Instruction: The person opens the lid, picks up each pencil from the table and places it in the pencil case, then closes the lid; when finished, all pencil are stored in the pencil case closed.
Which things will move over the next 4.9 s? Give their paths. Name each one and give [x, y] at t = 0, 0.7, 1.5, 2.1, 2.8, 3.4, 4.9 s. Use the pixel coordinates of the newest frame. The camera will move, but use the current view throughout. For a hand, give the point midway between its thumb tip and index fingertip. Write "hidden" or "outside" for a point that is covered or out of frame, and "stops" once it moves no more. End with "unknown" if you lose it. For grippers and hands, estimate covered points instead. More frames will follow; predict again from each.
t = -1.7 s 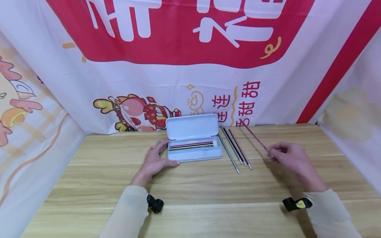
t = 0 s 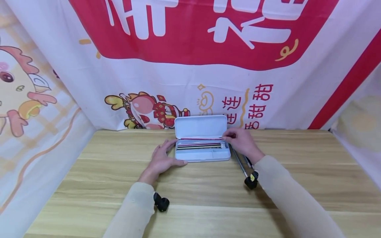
right hand: [220, 137] [215, 139] [216, 141] [216, 140] [238, 138] [250, 154] [257, 166]

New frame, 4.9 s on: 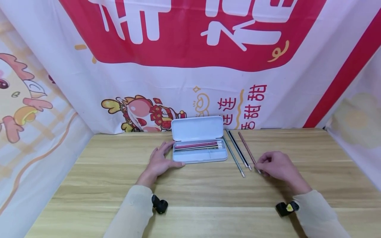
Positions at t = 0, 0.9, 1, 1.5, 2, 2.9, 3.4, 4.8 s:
dark red striped pencil: [249, 152] [251, 151] [252, 151] [250, 146] [248, 141] [198, 147] stops
right hand: [253, 165] [257, 162] [257, 162] [258, 157] [255, 152] [215, 145] [213, 147] [205, 150]

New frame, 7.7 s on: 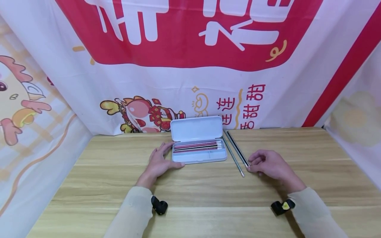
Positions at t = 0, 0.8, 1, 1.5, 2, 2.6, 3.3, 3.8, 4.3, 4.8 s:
black pencil: [239, 149] [253, 146] [251, 147] [256, 136] [232, 138] [198, 143] [197, 146] stops
right hand: [245, 165] [258, 164] [259, 163] [270, 152] [250, 147] [217, 143] [214, 145] [213, 145] [216, 144] [211, 145]

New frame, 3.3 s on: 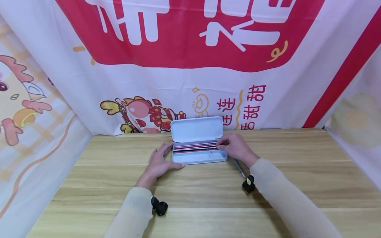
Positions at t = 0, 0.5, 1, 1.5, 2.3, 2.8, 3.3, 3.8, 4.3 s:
teal pencil: [241, 156] [241, 156] [241, 156] [241, 156] [241, 156] [241, 156] [237, 152] [236, 149] [247, 147]
right hand: [214, 146] [214, 145] [216, 144] [212, 146] [224, 141] [240, 154] [242, 161] [244, 164] [254, 160]

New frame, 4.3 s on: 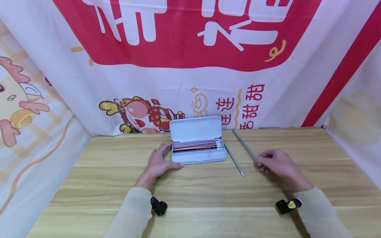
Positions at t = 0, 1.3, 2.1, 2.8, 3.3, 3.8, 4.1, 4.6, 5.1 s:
teal pencil: [245, 146] [205, 139] [196, 145] stops
right hand: [253, 160] [225, 140] [212, 143] [215, 140] [229, 144] [236, 159] [236, 164] [235, 169] [241, 169]

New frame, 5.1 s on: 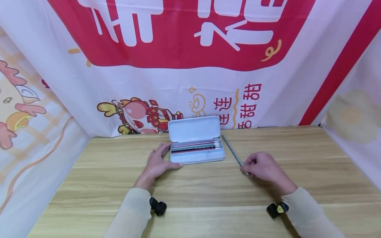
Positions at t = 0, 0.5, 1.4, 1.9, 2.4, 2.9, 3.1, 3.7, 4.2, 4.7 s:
teal pencil: [234, 154] [236, 152] [236, 134] [207, 133] [195, 144] [195, 145] [195, 145] [195, 145] [195, 145] hidden
right hand: [239, 169] [243, 165] [245, 151] [227, 139] [211, 142] [208, 143] [209, 141] [219, 124] [217, 128] unknown

